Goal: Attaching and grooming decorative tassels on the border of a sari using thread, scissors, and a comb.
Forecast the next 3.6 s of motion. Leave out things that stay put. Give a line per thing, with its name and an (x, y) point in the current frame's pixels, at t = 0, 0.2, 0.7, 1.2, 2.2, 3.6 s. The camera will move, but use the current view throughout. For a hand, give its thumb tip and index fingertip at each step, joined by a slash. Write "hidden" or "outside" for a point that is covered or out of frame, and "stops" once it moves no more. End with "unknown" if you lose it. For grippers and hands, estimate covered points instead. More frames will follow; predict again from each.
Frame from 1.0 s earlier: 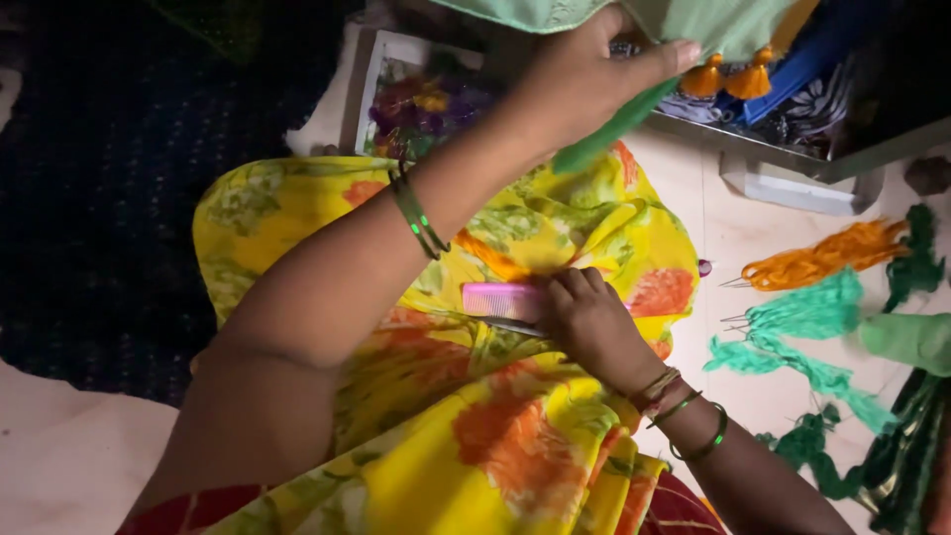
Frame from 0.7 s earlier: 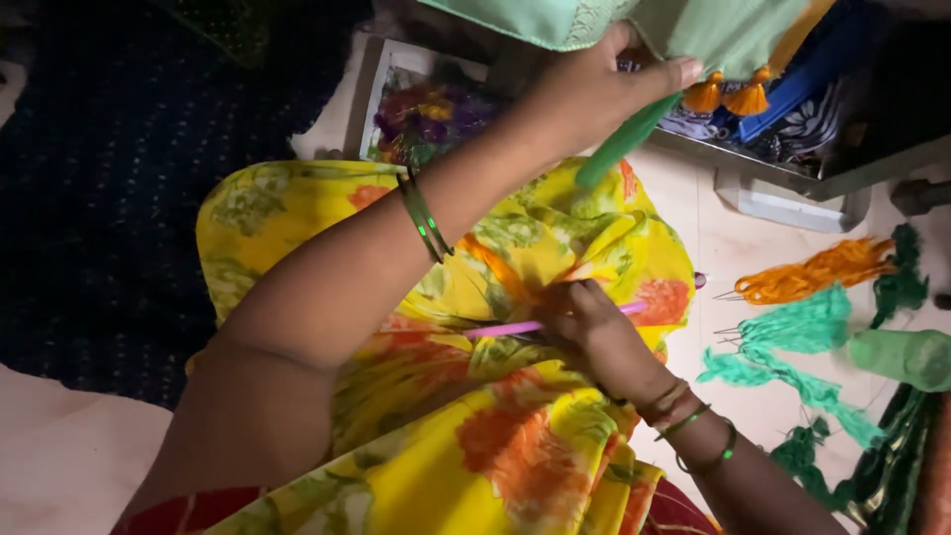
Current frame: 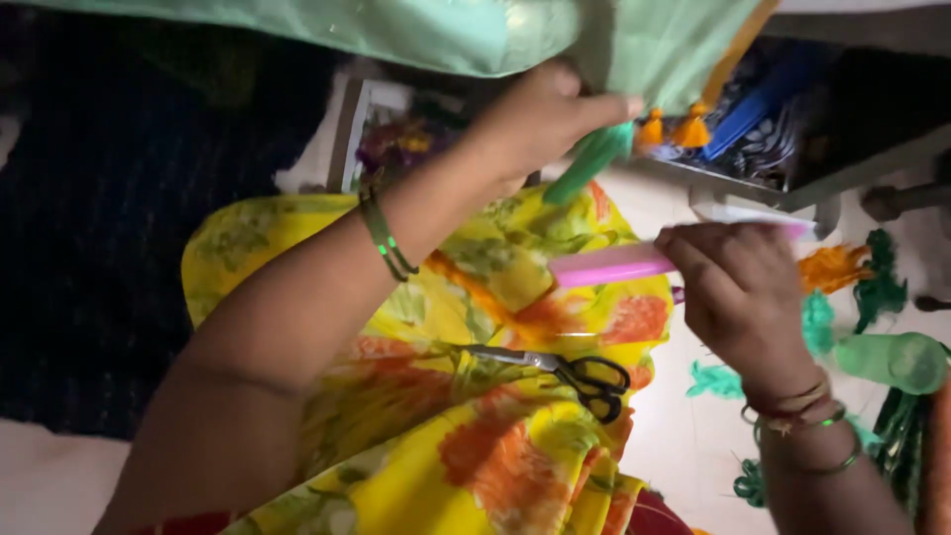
pink plastic comb: (672, 254) (774, 156) (697, 195) (711, 158) (735, 157) (677, 196)
green thread tassel: (588, 163) (569, 189) (574, 158) (546, 196) (545, 196) (566, 176)
left hand: (637, 102)/(630, 103) (620, 114)/(598, 139) (606, 108)/(601, 131) (599, 117)/(589, 146) (589, 109)/(584, 135) (588, 117)/(579, 147)
right hand: (689, 257)/(664, 238) (739, 170)/(702, 136) (663, 198)/(654, 168) (699, 164)/(673, 140) (699, 167)/(674, 146) (672, 215)/(631, 174)

